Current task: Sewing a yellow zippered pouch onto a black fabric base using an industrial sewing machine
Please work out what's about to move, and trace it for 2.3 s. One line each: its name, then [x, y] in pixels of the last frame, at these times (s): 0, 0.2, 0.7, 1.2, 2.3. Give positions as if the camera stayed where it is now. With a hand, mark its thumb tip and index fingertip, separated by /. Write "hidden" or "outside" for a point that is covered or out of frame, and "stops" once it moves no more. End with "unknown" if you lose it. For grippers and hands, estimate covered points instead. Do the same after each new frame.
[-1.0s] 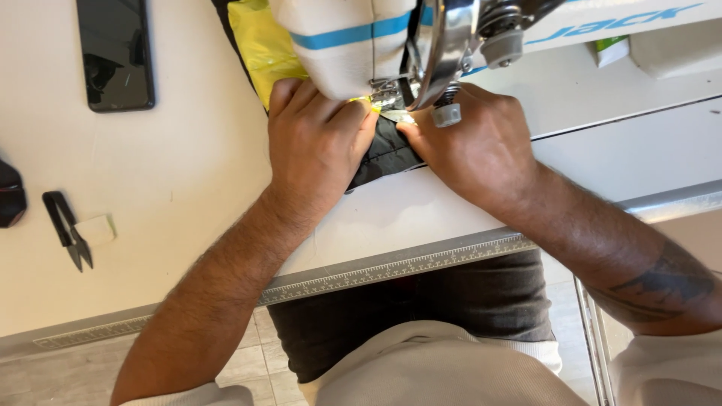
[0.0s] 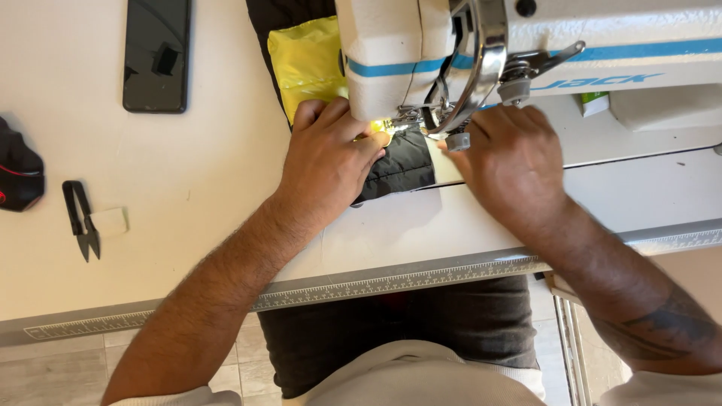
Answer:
black fabric with yellow pouch: [333, 96] [333, 94] [333, 92] [332, 89] [331, 76]
metal tweezers: [442, 135] [456, 131] [494, 120] stops
left hand: [381, 147]/[372, 147] [380, 151]/[375, 146] [373, 138]/[372, 146] [369, 133]/[373, 137] [364, 125]/[372, 122]
right hand: [439, 160]/[480, 159] [441, 156]/[472, 139] [408, 186]/[407, 163] stops

